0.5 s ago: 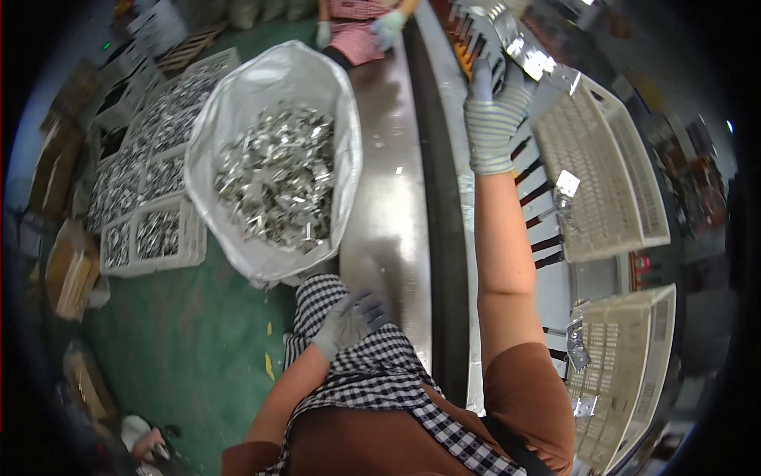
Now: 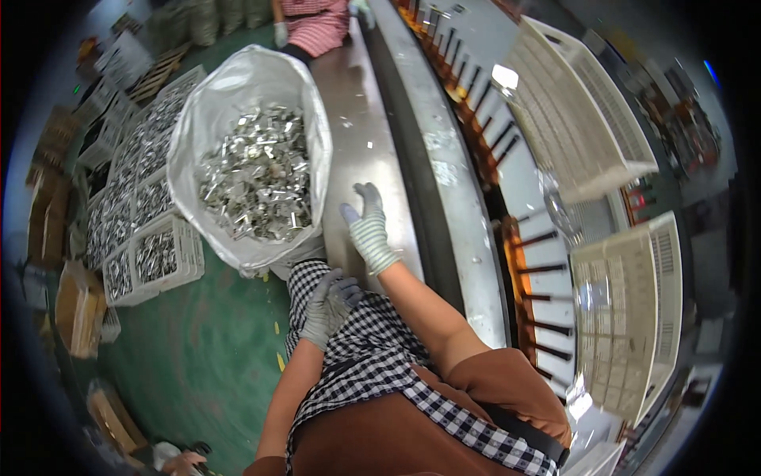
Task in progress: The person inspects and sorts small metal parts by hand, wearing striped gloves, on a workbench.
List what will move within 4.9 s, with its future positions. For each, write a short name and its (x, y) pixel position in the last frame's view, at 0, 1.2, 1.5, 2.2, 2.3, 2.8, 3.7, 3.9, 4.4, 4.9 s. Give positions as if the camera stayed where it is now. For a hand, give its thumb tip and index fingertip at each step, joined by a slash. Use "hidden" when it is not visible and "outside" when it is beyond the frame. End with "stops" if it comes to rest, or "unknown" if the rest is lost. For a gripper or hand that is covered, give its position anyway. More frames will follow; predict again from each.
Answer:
shiny metal bracket: hidden hidden hidden hidden hidden (594, 325) (594, 325) (594, 325) (594, 325) (572, 161)
left hand: (328, 278)/(341, 274) (317, 286)/(332, 279) (319, 286)/(331, 277) (341, 292)/(348, 280) (350, 297)/(355, 287) (348, 298)/(353, 289) (354, 322)/(353, 298) (358, 329)/(355, 303) (349, 321)/(351, 306) (348, 319)/(352, 309)
right hand: (344, 206)/(355, 188) (402, 216)/(436, 187) (489, 204)/(527, 194) (325, 211)/(325, 187) (352, 237)/(355, 214) (490, 213)/(529, 205) (296, 325)/(293, 305) (298, 331)/(295, 317) (371, 274)/(410, 243) (510, 129)/(540, 121)

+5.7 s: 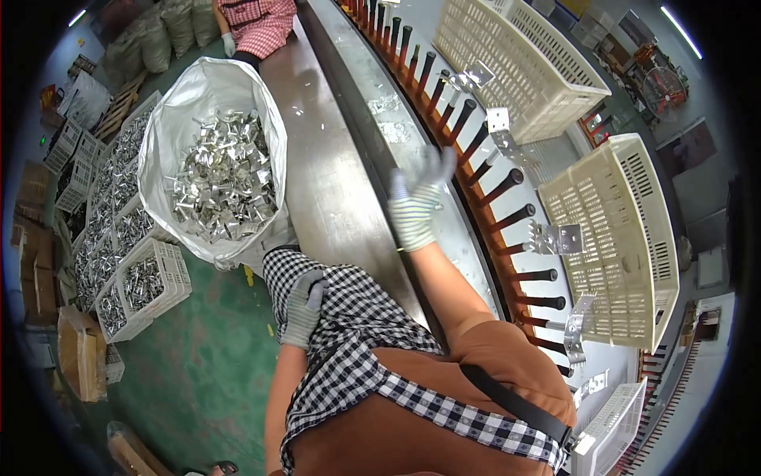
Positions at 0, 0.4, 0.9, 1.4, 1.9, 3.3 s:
shiny metal bracket: (503, 136) (493, 74) hidden hidden hidden hidden
shiny metal bracket: (577, 328) (577, 328) (577, 328) (577, 328) (452, 60) hidden
shiny metal bracket: hidden hidden (585, 386) (585, 386) (585, 386) (533, 76)
right hand: (399, 172)/(435, 147) (442, 86)/(461, 78) (289, 187)/(292, 154) (441, 173)/(482, 157) (364, 68)/(395, 37) (449, 77)/(488, 67)

